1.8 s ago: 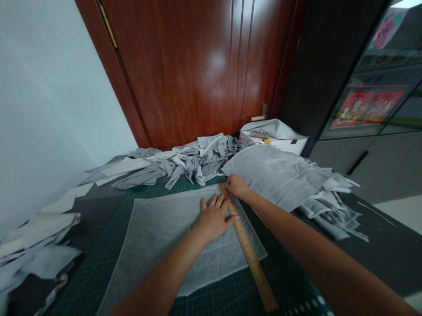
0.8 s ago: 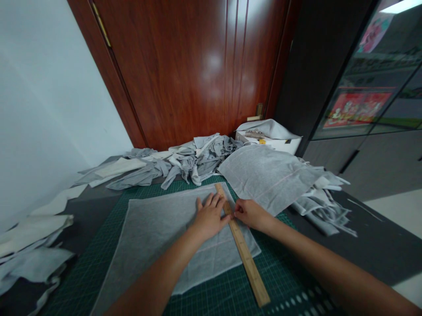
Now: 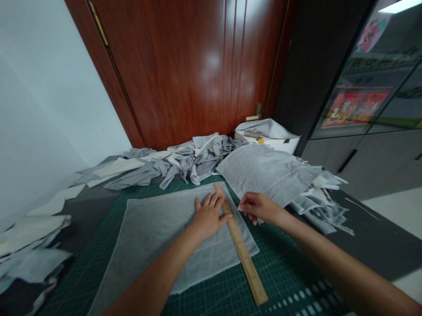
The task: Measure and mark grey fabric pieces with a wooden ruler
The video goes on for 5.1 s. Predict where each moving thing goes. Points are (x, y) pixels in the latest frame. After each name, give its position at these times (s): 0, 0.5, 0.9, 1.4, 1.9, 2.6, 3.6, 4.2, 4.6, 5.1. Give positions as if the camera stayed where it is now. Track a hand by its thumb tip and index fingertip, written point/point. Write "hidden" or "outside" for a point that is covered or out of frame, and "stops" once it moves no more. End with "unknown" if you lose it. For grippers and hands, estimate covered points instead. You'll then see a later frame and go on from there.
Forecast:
small pink tailor's chalk: (240, 209) (231, 193) (229, 196) (226, 197) (231, 209) (243, 238) (234, 204) (223, 184) stops
right hand: (238, 210)/(240, 210) (230, 193)/(231, 195) (229, 196)/(227, 197) (229, 198)/(226, 199) (234, 208)/(230, 209) (248, 237)/(244, 242) (235, 204)/(230, 204) (223, 184)/(223, 184) (222, 183)/(221, 183) (223, 185)/(221, 187)

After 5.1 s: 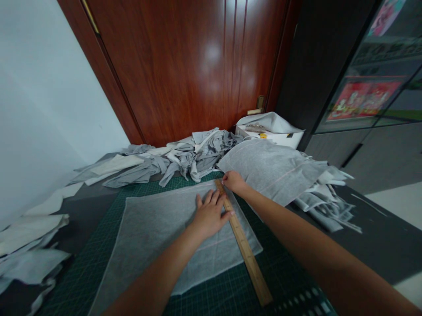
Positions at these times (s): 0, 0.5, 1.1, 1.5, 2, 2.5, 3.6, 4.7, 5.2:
wooden ruler: (241, 237) (240, 236) (240, 235) (240, 235) (240, 235) (240, 235) (239, 235) (228, 239) (228, 238)
small pink tailor's chalk: (222, 182) (225, 188) (229, 196) (232, 203) (234, 206) (236, 211) (245, 231) (238, 189) (234, 195)
right hand: (223, 182)/(222, 183) (226, 188)/(225, 189) (231, 196)/(228, 197) (234, 202)/(230, 203) (236, 207)/(232, 207) (237, 211)/(234, 212) (249, 231)/(243, 233) (239, 190)/(235, 188) (235, 196)/(229, 196)

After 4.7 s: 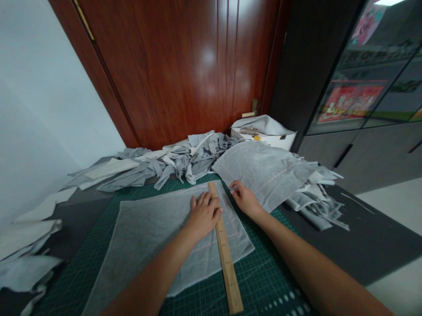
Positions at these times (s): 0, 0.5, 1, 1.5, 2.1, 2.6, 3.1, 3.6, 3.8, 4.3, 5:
small pink tailor's chalk: (233, 190) (229, 197) (229, 201) (227, 203) (226, 204) (226, 204) (227, 206) (230, 203) (232, 210) stops
left hand: (220, 209)/(220, 202) (218, 209)/(222, 203) (221, 214)/(228, 207) (219, 219)/(232, 217) (219, 219)/(232, 218) (218, 219)/(231, 218) (219, 219)/(232, 218) (216, 218)/(228, 211) stops
right hand: (233, 192)/(229, 190) (230, 198)/(224, 198) (229, 201)/(227, 201) (227, 205)/(226, 205) (229, 205)/(226, 205) (228, 206)/(226, 206) (228, 207)/(226, 207) (231, 203)/(229, 203) (233, 210)/(231, 211) (234, 210)/(229, 211) (234, 212)/(229, 214)

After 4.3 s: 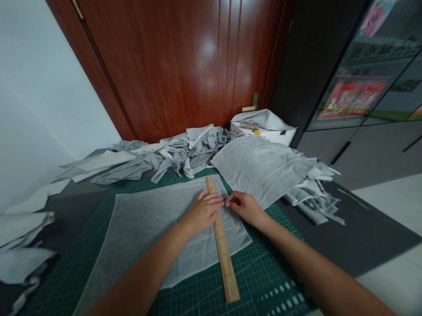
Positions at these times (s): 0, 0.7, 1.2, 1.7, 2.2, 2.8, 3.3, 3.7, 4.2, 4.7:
small pink tailor's chalk: (228, 204) (228, 205) (228, 206) (233, 210) (229, 208) (229, 209) (231, 212) (234, 219) (230, 211) (231, 214)
right hand: (231, 204)/(226, 206) (232, 206)/(227, 208) (231, 206)/(227, 208) (235, 211)/(231, 212) (233, 208)/(228, 211) (233, 210)/(229, 212) (234, 212)/(230, 214) (236, 217)/(233, 219) (234, 211)/(230, 213) (235, 214)/(231, 216)

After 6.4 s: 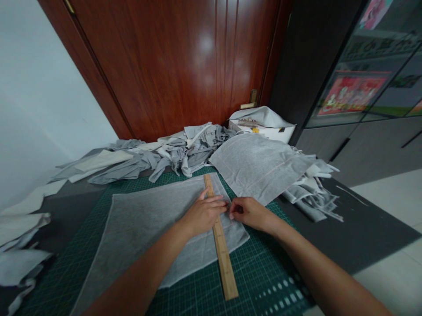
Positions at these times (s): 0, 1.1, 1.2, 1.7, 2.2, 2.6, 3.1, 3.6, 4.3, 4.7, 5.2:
wooden ruler: (219, 232) (219, 231) (219, 231) (219, 231) (219, 232) (219, 232) (218, 231) (216, 230) (232, 226) (232, 227) (223, 231)
rectangular grey fabric piece: (163, 230) (163, 230) (163, 230) (163, 230) (163, 230) (163, 230) (163, 230) (163, 230) (182, 231) stops
small pink tailor's chalk: (231, 217) (231, 221) (231, 222) (231, 221) (231, 221) (235, 207) (236, 199) hidden hidden hidden hidden
left hand: (218, 213)/(229, 212) (219, 215)/(230, 220) (219, 216)/(229, 220) (218, 216)/(230, 220) (218, 216)/(230, 219) (216, 213)/(230, 214) (213, 201)/(215, 189) (214, 200)/(215, 191) (228, 199)/(226, 189) (231, 203)/(226, 188) (221, 206)/(217, 193)
right hand: (235, 216)/(231, 218) (233, 219)/(229, 224) (233, 220)/(229, 225) (234, 220)/(229, 225) (235, 220)/(230, 225) (236, 207)/(236, 208) (241, 198)/(234, 202) (233, 198)/(230, 200) (242, 196)/(240, 197) (221, 180)/(216, 177) (222, 178)/(216, 175)

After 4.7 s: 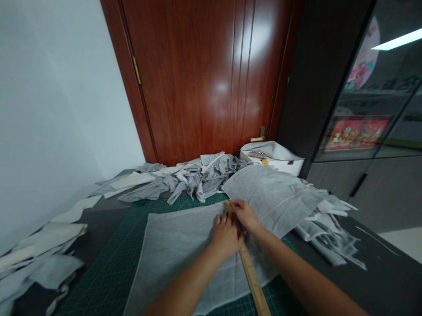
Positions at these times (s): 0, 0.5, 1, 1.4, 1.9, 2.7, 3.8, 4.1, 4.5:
wooden ruler: (246, 260) (236, 262) (189, 272) (177, 275) (187, 272) (168, 279) (154, 287) stops
rectangular grey fabric piece: (198, 257) (198, 258) (201, 256) (202, 254) (213, 245) stops
left hand: (244, 232)/(239, 216) (234, 235)/(230, 221) (192, 252)/(196, 235) (179, 249)/(183, 232) (187, 243)/(189, 228) (170, 251)/(175, 233) (159, 252)/(168, 232) stops
right hand: (235, 207)/(230, 204) (235, 206)/(230, 202) (232, 209)/(228, 204) (230, 211)/(228, 202) (231, 209)/(227, 200) (196, 224)/(192, 213) stops

